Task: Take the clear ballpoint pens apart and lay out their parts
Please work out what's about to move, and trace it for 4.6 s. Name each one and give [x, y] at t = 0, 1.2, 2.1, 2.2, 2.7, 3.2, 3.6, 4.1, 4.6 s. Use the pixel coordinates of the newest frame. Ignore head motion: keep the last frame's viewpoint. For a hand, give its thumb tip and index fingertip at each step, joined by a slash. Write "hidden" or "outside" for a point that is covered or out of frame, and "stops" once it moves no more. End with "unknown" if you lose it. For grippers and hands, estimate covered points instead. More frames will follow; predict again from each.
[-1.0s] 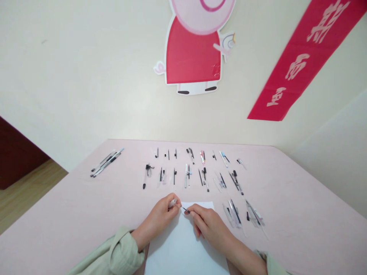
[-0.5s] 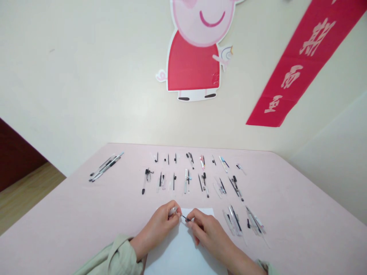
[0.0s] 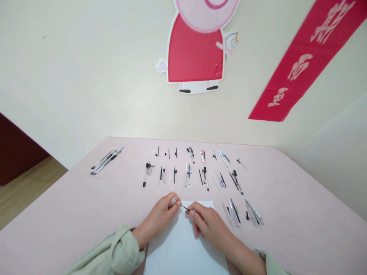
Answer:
thin black ink refill: [185, 209] [188, 210] [246, 173] [245, 170] [240, 164] stops
clear pen barrel: [173, 201] [171, 198] [173, 197] [173, 196] [174, 196] [179, 197] [189, 204] [246, 167] [243, 166]
left hand: [179, 203]/[178, 208] [182, 198]/[177, 206] [184, 198]/[179, 206] [184, 198]/[179, 206] [184, 199]/[180, 207] [186, 200]/[186, 208] [188, 206]/[187, 214] [184, 208]/[183, 210] [190, 207]/[192, 199]
right hand: [191, 212]/[187, 218] [192, 213]/[188, 216] [254, 178]/[252, 179] [252, 176]/[251, 177] [244, 168]/[244, 169] [209, 183]/[204, 177] [197, 194]/[194, 195] [249, 169]/[249, 170] [204, 192]/[199, 188]

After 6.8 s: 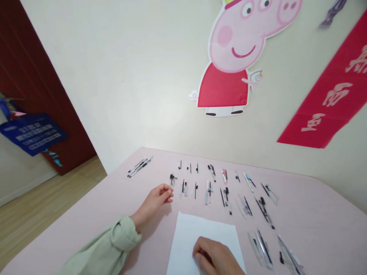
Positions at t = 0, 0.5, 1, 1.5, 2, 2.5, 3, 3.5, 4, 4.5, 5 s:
clear pen with black grip: [140, 168] [140, 168] [140, 168] [142, 166] [144, 166] [198, 186] [218, 211] [217, 217] [217, 215] [218, 212] [216, 210]
left hand: [176, 191]/[174, 193] [169, 187]/[168, 188] [162, 182]/[164, 187] [142, 172]/[142, 172] [140, 174]/[140, 173] [199, 198]/[196, 198] [213, 187]/[219, 190] [211, 189]/[219, 193] [212, 191]/[213, 195] [211, 188]/[209, 192] [210, 186]/[211, 190]
right hand: [201, 258]/[195, 260] [201, 257]/[197, 260] [202, 257]/[197, 260] [201, 256]/[196, 259] [201, 255]/[195, 258] [211, 208]/[205, 206] [211, 193]/[211, 203] [211, 194]/[210, 205] [213, 196]/[210, 200] [214, 195]/[208, 204] [210, 196]/[208, 203]

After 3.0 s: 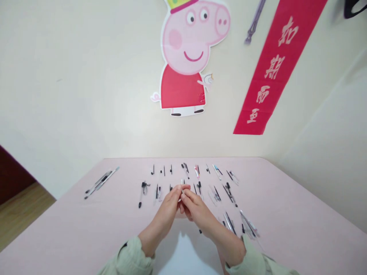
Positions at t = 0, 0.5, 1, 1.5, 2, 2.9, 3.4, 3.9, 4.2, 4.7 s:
clear pen with black grip: [190, 208] [189, 214] [189, 212] [188, 208] [186, 207] [184, 201] [184, 200] [183, 198] [184, 197] [189, 198]
thin black ink refill: hidden hidden hidden hidden hidden hidden hidden hidden [175, 188] [161, 181]
left hand: [181, 186]/[188, 187] [180, 188]/[188, 191] [181, 190]/[184, 194] [180, 187]/[180, 192] [178, 186]/[181, 189] [176, 183]/[182, 184] [174, 182]/[180, 183] [170, 180]/[176, 184] [171, 182]/[177, 185] [155, 174]/[157, 175]
right hand: [180, 193]/[182, 202] [180, 194]/[181, 205] [182, 195]/[180, 199] [183, 194]/[179, 204] [179, 196]/[179, 203] [180, 195]/[182, 203] [182, 192]/[180, 204] [180, 195]/[183, 202] [182, 194]/[186, 199] [185, 195]/[189, 199]

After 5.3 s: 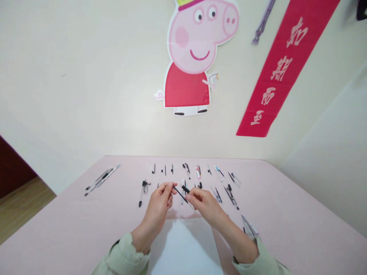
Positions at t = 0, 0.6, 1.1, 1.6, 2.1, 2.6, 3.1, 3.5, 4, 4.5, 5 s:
clear pen with black grip: [193, 196] [217, 183] [254, 184] stops
thin black ink refill: [181, 194] [216, 181] hidden hidden hidden hidden hidden hidden hidden hidden hidden
clear pen cap with black clip: hidden hidden hidden hidden [189, 229] [191, 232] [191, 227] [188, 227] [221, 191] [260, 192] [257, 192]
left hand: [174, 183]/[177, 185] [187, 196]/[190, 199] [202, 216]/[203, 225] [199, 212]/[205, 223] [196, 210]/[200, 225] [198, 216]/[203, 220] [197, 216]/[200, 220] [187, 203]/[199, 214] [189, 205]/[202, 215] [194, 209]/[203, 220] [183, 200]/[189, 211]
right hand: [186, 198]/[191, 205] [216, 182]/[213, 187] [253, 184]/[253, 183] [246, 181]/[246, 179] [194, 219]/[195, 216] [231, 191]/[229, 190] [255, 183]/[257, 182] [207, 211]/[205, 209] [224, 196]/[220, 191] [261, 188]/[260, 189] [190, 218]/[192, 231]

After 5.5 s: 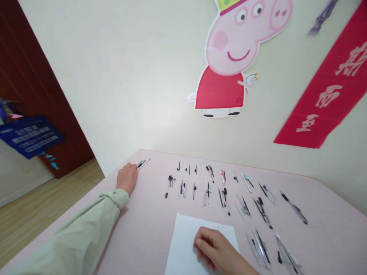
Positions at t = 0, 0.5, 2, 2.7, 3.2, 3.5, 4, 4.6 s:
clear pen with white grip: [142, 165] [142, 165] [216, 215] [218, 211] [216, 202] [215, 203] [213, 199] [215, 204]
clear pen cap with blue tip: [149, 160] [148, 160] [209, 185] [199, 188] [195, 183] stops
left hand: [139, 171]/[139, 171] [142, 171]/[141, 172] [212, 185]/[219, 188] [213, 187]/[212, 189] [206, 180]/[208, 184] [207, 180]/[209, 184] [205, 178]/[207, 182] [209, 179]/[213, 184]
right hand: [195, 242]/[197, 251] [196, 241]/[197, 249] [211, 188]/[209, 204] [210, 190]/[209, 200] [212, 191]/[207, 198] stops

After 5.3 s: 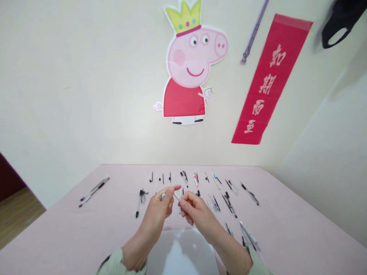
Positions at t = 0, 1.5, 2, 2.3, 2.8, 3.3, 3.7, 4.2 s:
clear pen with white grip: [185, 206] [184, 203] [184, 203] [193, 201] [187, 199] [186, 203] [183, 205] [183, 207]
thin black ink refill: hidden [170, 191] [172, 192] [165, 188] [178, 199] [182, 199] [181, 204] [177, 204]
clear pen cap with blue tip: [163, 196] [154, 194] [157, 196] [159, 196] [163, 198] [169, 206] [173, 207] hidden
left hand: [174, 186]/[181, 186] [164, 184]/[170, 185] [173, 188]/[173, 189] [159, 181]/[158, 184] [173, 189]/[172, 194] [164, 190]/[175, 192] [168, 192]/[180, 196] [171, 194]/[183, 199]
right hand: [179, 199]/[181, 207] [181, 202]/[181, 207] [181, 201]/[181, 206] [191, 202]/[194, 206] [184, 198]/[185, 202] [180, 206]/[180, 208] [178, 212]/[175, 206] [180, 215]/[174, 205]

